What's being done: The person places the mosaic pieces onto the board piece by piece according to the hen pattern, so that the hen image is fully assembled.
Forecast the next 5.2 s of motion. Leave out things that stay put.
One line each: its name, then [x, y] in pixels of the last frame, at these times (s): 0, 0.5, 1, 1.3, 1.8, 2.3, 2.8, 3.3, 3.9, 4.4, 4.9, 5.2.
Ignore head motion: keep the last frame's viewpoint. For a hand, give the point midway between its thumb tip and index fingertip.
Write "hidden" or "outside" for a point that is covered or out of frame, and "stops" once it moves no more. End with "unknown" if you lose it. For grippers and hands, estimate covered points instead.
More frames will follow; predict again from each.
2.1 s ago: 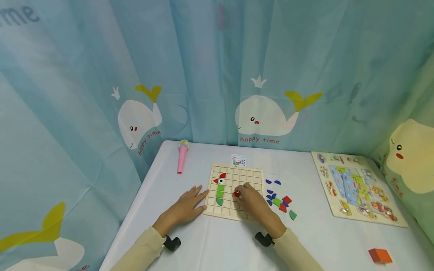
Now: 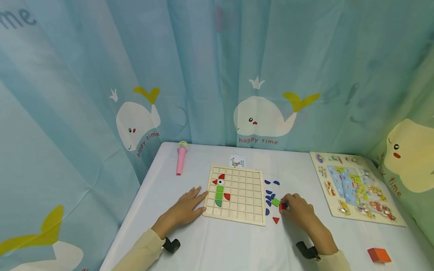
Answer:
red square piece: [285, 200] [285, 200] [285, 200] [288, 196] [289, 193] [291, 190] [288, 188] [286, 184] [242, 194] [234, 198] stops
red quarter-circle piece: [281, 208] [280, 210] [282, 210] [285, 203] stops
right hand: [289, 207] [286, 212] [288, 213] [295, 202] [298, 194] [300, 192] [299, 190] [296, 187] [252, 196] [243, 199] [243, 201] [265, 195]

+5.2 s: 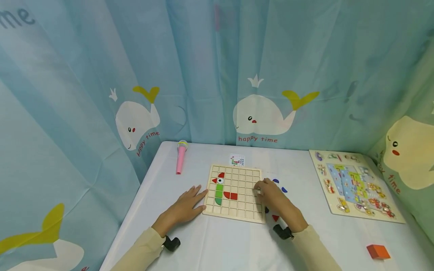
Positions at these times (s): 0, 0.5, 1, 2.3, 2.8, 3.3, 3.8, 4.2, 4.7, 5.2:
red quarter-circle piece: [284, 198] [284, 197] [288, 199] [247, 195] [241, 197] stops
right hand: [265, 193] [290, 197] [294, 200] [253, 198] [247, 199] [248, 198] [249, 199] [253, 199] [297, 208] [300, 213]

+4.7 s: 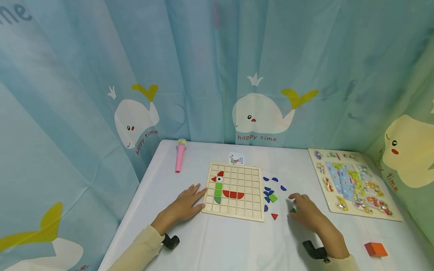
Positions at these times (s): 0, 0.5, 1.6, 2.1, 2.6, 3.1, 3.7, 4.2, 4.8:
light green square piece: [273, 198] [273, 198] [271, 198] [260, 194] [228, 199] [225, 201] stops
right hand: [295, 206] [298, 212] [280, 201] [269, 195] [237, 200] [233, 203] [241, 203] [294, 210] [298, 209]

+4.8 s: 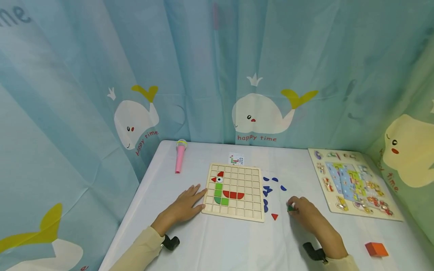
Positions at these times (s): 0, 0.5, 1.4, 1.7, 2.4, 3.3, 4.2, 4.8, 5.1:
green quarter-circle piece: [291, 208] [292, 209] [277, 201] [254, 201] [234, 202] stops
right hand: [298, 209] [297, 210] [282, 204] [261, 203] [241, 204] [239, 204] [244, 205] [282, 217] [283, 216]

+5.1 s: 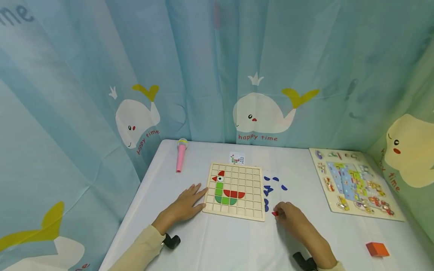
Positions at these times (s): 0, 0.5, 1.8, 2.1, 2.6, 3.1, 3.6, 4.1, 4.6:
red triangle piece: [275, 214] [274, 214] [226, 206] [224, 208] stops
right hand: [284, 216] [283, 214] [236, 207] [234, 209] [232, 211] [233, 209] [263, 185] [275, 179] [275, 178]

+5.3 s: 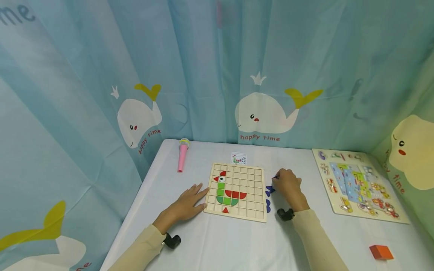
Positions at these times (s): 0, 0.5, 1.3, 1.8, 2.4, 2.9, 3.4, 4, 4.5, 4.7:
blue semicircle piece: [275, 178] [274, 178] [247, 187] [246, 187] [246, 188] stops
right hand: [284, 179] [283, 179] [255, 189] [253, 190] [253, 191] [252, 190] [252, 189] [282, 177] [288, 180] [290, 181]

